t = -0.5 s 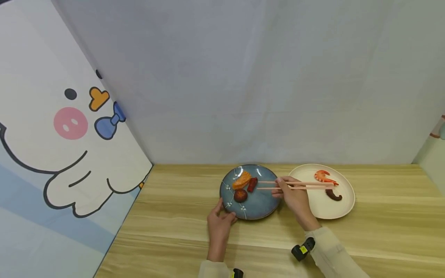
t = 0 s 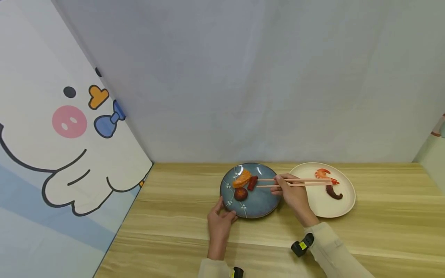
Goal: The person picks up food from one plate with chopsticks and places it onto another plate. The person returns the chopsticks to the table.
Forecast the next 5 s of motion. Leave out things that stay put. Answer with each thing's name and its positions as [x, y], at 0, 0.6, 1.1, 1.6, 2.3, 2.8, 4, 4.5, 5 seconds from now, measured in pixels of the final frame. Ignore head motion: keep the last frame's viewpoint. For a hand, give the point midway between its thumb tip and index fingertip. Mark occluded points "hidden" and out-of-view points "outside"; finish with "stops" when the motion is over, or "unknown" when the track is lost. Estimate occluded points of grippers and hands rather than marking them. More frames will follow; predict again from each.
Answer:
pair of pink chopsticks: [294, 182] [293, 181] [293, 179] [292, 176] [286, 172] [285, 175] [272, 183] [277, 178] [289, 172]
right hand: [269, 174] [269, 173] [268, 171] [268, 169] [263, 168] [262, 172] [252, 179] [256, 176] [265, 171]

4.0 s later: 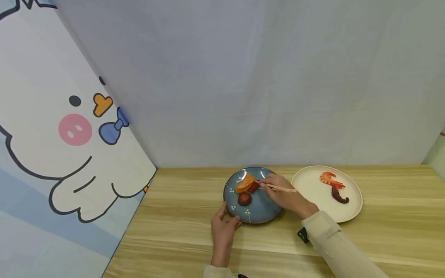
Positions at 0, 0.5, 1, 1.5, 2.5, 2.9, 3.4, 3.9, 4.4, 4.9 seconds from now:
pair of pink chopsticks: [276, 187] [281, 182] [292, 176] [290, 184] [294, 191] stops
dark red meat strip: [254, 187] [256, 187] [261, 187] [259, 192] [261, 197] [261, 197] [260, 197] stops
right hand: [255, 183] [259, 179] [268, 175] [264, 182] [267, 188] stops

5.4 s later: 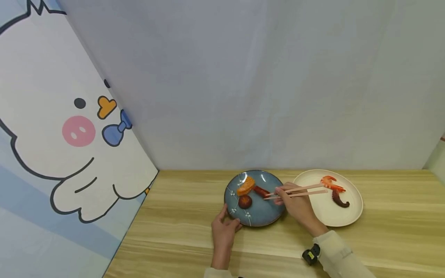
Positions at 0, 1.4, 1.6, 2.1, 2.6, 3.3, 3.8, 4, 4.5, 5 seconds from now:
pair of pink chopsticks: [296, 192] [310, 196] [312, 196] [313, 195] [315, 196] [318, 197] [323, 198] [326, 198] [332, 198] [342, 199]
dark red meat strip: [262, 192] [264, 193] [265, 193] [266, 191] [267, 192] [270, 192] [273, 191] [276, 191] [280, 189] [288, 188]
right hand: [269, 188] [280, 188] [281, 188] [283, 187] [284, 187] [287, 188] [292, 188] [295, 188] [300, 187] [307, 187]

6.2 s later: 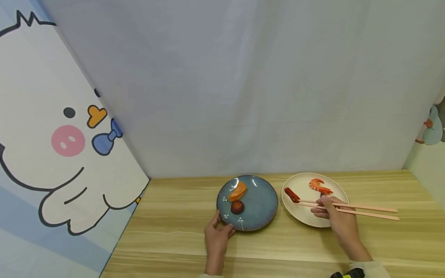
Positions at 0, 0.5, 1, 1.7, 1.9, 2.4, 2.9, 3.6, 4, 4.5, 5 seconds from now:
pair of pink chopsticks: [346, 208] [356, 212] [359, 212] [367, 214] [369, 213] [371, 213] [371, 212] [371, 210] [369, 209] [362, 204] [360, 204]
dark red meat strip: [292, 195] [300, 198] [306, 199] [314, 202] [315, 202] stops
right hand: [311, 193] [318, 196] [322, 196] [328, 198] [329, 199] [330, 199] [331, 199] [331, 198] [329, 197] [327, 195] [325, 195]

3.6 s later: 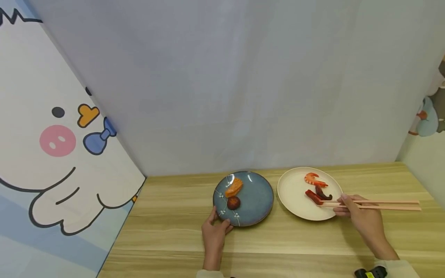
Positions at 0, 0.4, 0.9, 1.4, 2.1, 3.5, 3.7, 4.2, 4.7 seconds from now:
pair of pink chopsticks: [370, 204] [368, 203] [360, 198] [358, 198] [361, 201] [360, 201] [350, 200] [334, 199] [322, 198]
right hand: [329, 192] [327, 191] [324, 190] [323, 190] [324, 190] [319, 188] [311, 186] [299, 187] [289, 185]

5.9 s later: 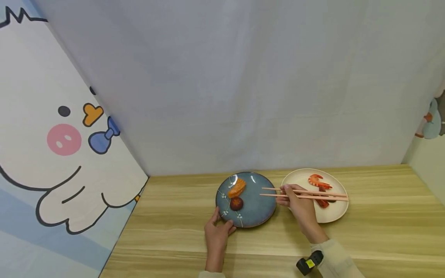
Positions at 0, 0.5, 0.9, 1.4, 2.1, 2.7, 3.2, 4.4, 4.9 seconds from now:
pair of pink chopsticks: [304, 195] [297, 191] [294, 189] [292, 188] [286, 185] [281, 184] [278, 183] [275, 181] [274, 181]
right hand: [277, 183] [271, 181] [269, 179] [267, 178] [262, 177] [257, 176] [256, 176] stops

